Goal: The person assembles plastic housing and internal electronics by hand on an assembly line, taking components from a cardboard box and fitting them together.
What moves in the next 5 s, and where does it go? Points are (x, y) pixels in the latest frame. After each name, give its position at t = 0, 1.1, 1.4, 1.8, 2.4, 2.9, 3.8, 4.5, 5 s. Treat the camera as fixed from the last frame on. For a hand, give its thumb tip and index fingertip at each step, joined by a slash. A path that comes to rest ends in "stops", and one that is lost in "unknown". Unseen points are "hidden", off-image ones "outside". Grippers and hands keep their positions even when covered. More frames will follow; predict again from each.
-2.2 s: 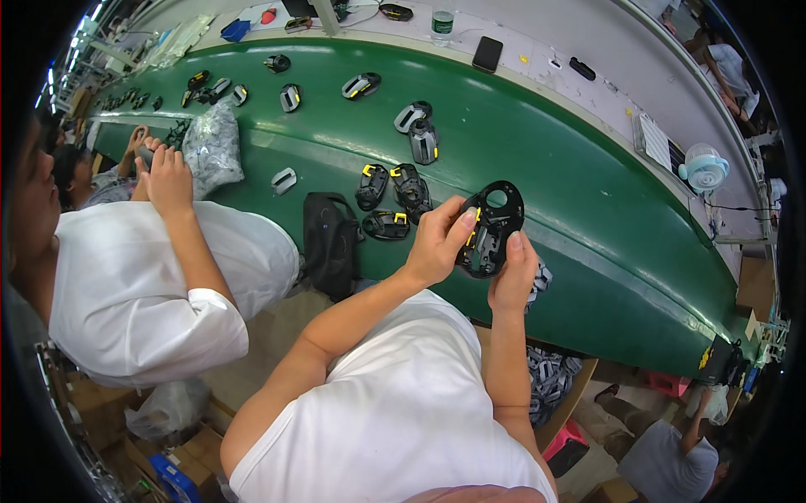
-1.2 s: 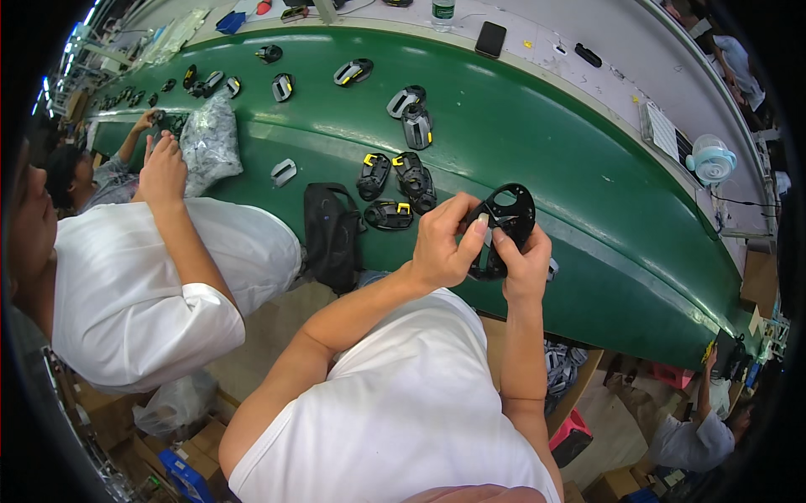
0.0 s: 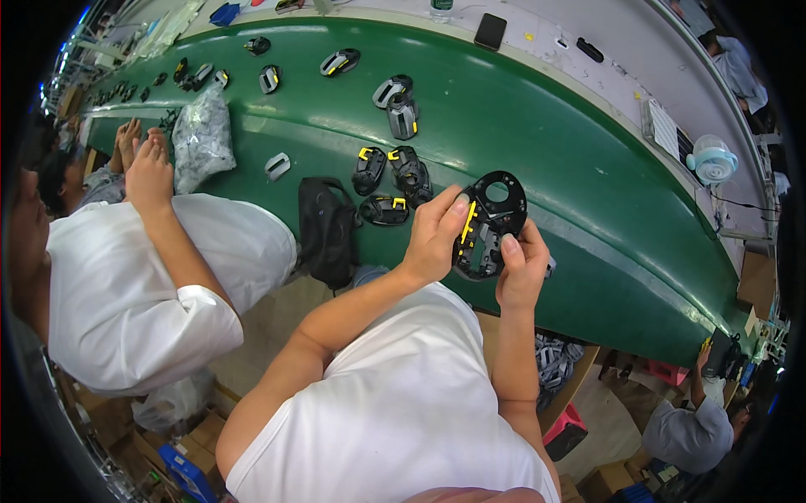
black mouse shell with grey cover: (489, 226) (490, 219) (475, 199) (460, 214) (454, 200) (456, 226) (443, 202) (510, 137) (476, 130)
black mouse housing with yellow buttons: (401, 161) (401, 161) (401, 161) (401, 161) (401, 161) (401, 161) (401, 161) (401, 161) (406, 181)
left hand: (463, 199)/(464, 222) (475, 192)/(471, 176) (462, 179)/(460, 171) (477, 164)/(472, 167) (472, 154)/(462, 147) (477, 170)/(466, 160) (450, 176)/(448, 169) (402, 192)/(392, 183) (424, 169)/(394, 146)
right hand: (509, 236)/(504, 220) (509, 232)/(531, 221) (500, 214)/(516, 203) (513, 191)/(510, 186) (483, 179)/(485, 155) (488, 190)/(492, 169) (488, 223)/(513, 223) (510, 148)/(526, 152) (489, 240)/(500, 212)

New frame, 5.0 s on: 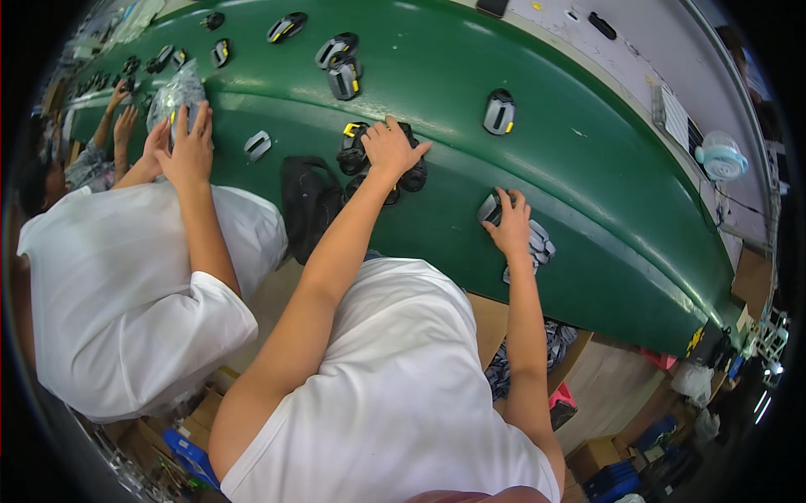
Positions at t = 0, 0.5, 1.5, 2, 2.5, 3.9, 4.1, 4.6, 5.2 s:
black mouse housing with yellow buttons: (409, 163) (443, 190) (471, 208) (488, 208) (497, 222) (516, 266) (516, 254) (512, 242) (520, 251)
grey slotted mouse cover: (491, 209) (503, 218) (512, 242) (545, 209) (509, 221) (529, 259) (531, 248) (528, 236) (507, 274)
black mouse housing with yellow buttons: (403, 163) (411, 186) (427, 188) stops
left hand: (423, 145)/(391, 120) (473, 193)/(468, 169) (471, 227)/(470, 193) (499, 198)/(484, 188) (495, 202)/(500, 195) (523, 250)/(517, 243) (528, 237)/(514, 238) (516, 251)/(506, 222) (523, 226)/(504, 223)
right hand: (491, 221)/(503, 193) (508, 219)/(515, 211) (523, 244)/(521, 235) (564, 215)/(564, 202) (521, 225)/(538, 223) (525, 274)/(525, 248) (527, 261)/(527, 239) (529, 254)/(528, 228) (525, 271)/(519, 268)

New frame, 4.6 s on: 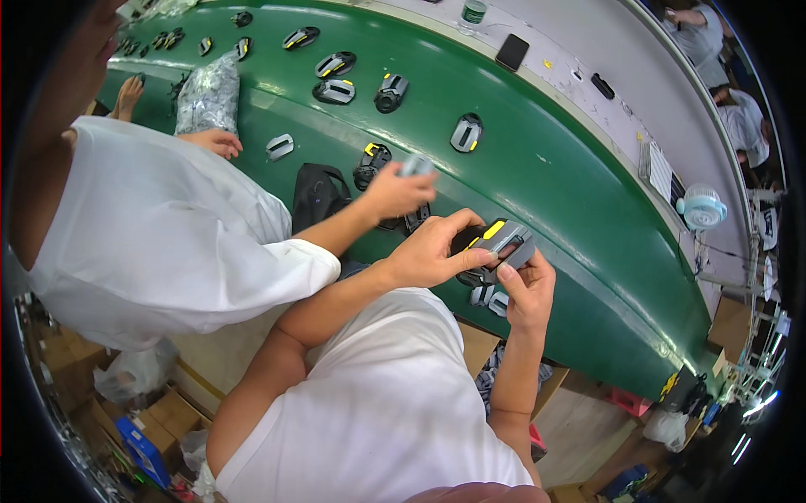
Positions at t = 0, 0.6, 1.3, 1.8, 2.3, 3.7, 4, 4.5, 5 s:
black mouse housing with yellow buttons: (491, 251) (587, 396) (608, 346) (618, 311) (612, 285) (520, 188) (518, 190) (502, 178) (502, 178)
grey slotted mouse cover: (506, 245) (575, 414) (608, 368) (616, 329) (610, 298) hidden (524, 193) (507, 182) (507, 182)
left hand: (494, 261)/(487, 238) (502, 236)/(485, 238) (501, 235)/(489, 242) (501, 234)/(488, 247) (509, 239)/(495, 243) (400, 222)/(386, 197) (388, 240)/(388, 198) (386, 224)/(388, 195) (412, 234)/(409, 203)
right hand: (506, 265)/(507, 244) (502, 283)/(496, 277) (521, 302)/(541, 267) (515, 271)/(510, 253) (514, 261)/(516, 253) (532, 175)/(544, 170) (504, 173)/(518, 162) (461, 249)/(481, 225) (454, 230)/(468, 205)

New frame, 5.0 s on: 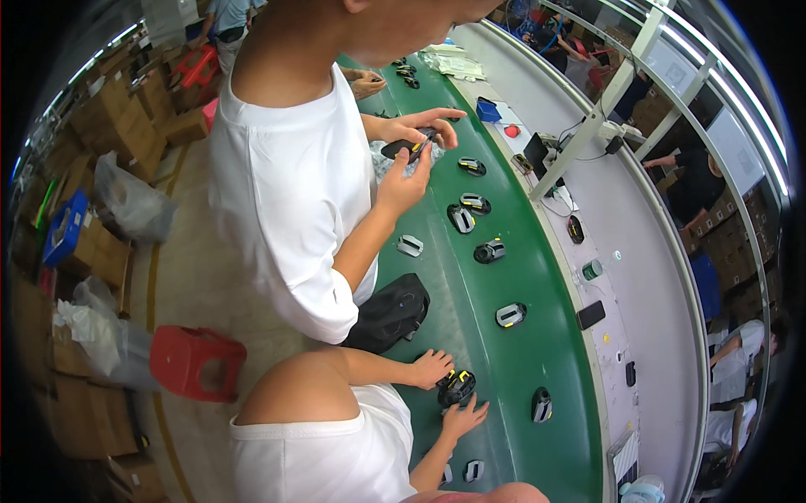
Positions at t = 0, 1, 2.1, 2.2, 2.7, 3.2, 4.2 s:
black mouse housing with yellow buttons: (457, 389) (457, 389) (457, 389) (457, 389) (457, 389) (472, 402) (501, 378)
grey slotted mouse cover: (463, 403) (464, 408) (493, 423) (479, 434) (483, 432) (490, 434) (521, 404)
left hand: (434, 383)/(452, 363) (452, 384)/(462, 363) (504, 416)/(496, 417) (499, 428)/(489, 426) (494, 394)/(485, 378) (463, 418)/(484, 392) (521, 346)/(509, 366)
right hand: (462, 403)/(486, 395) (469, 419)/(472, 416) (495, 436)/(497, 427) (500, 438)/(497, 431) (501, 432)/(502, 429) (508, 435)/(508, 433) (537, 408)/(543, 399)

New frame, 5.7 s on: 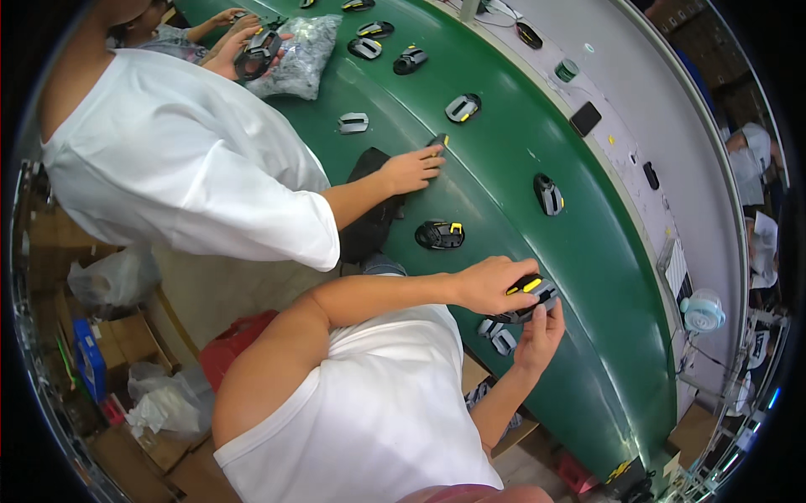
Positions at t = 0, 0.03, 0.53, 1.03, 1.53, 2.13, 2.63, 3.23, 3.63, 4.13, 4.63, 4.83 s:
black mouse housing with yellow buttons: (523, 298) (524, 301) (545, 290) (603, 308) (655, 343) (657, 312) (701, 320) (731, 257) (575, 249) (580, 183) stops
grey slotted mouse cover: (542, 299) (542, 300) (534, 288) (557, 286) (552, 301) (530, 304) (514, 310) (515, 295) (547, 267) hidden hidden hidden
black mouse shell with grey cover: (436, 145) (436, 145) (436, 145) (436, 145) (436, 145) (436, 145) (436, 145) (436, 145) (436, 145) (460, 169) (516, 228) (522, 230)
left hand: (537, 307)/(535, 286) (535, 308)/(534, 287) (533, 290)/(532, 274) (544, 287)/(537, 280) (556, 258)/(556, 273) (544, 264)/(534, 274) (534, 265)/(528, 275) (534, 267)/(518, 260) (475, 212)/(462, 207) (465, 189)/(453, 156) (508, 249)/(515, 214) (515, 212)/(538, 230)
right hand: (545, 307)/(544, 294) (542, 308)/(541, 296) (519, 307)/(540, 284) (553, 299)/(561, 281) (543, 319)/(557, 313) (551, 320)/(562, 297) (541, 306)/(533, 284) (531, 282)/(534, 272) (559, 256)/(557, 257) (498, 251)/(500, 248) (507, 315)/(509, 313) (506, 318)/(506, 316)

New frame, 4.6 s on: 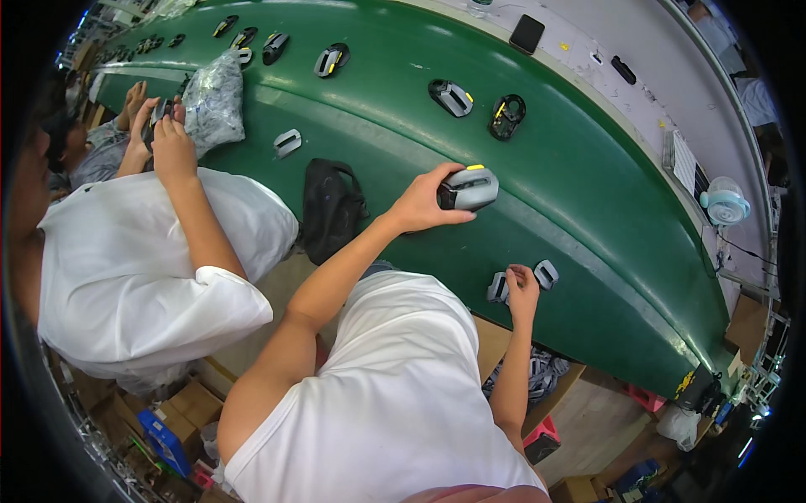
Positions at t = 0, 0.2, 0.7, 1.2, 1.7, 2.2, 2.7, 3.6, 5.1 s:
black mouse shell with grey cover: (467, 190) (464, 198) (498, 241) (511, 277) (498, 283) (500, 298) (509, 288) (508, 315) (510, 310)
left hand: (472, 213)/(468, 170) (453, 176)/(494, 181) (497, 275)/(502, 207) (502, 236)/(506, 244) (499, 247)/(491, 249) (500, 257)/(491, 260) (496, 219)/(513, 235) (495, 290)/(486, 281) (506, 268)/(510, 263)
right hand: (511, 270)/(513, 266) (510, 273)/(511, 270) (542, 265)/(529, 246) (539, 266)/(533, 237) (485, 294)/(513, 246) (487, 307)/(515, 254) (508, 299)/(525, 296) (533, 296)/(527, 279) (540, 297)/(529, 269)

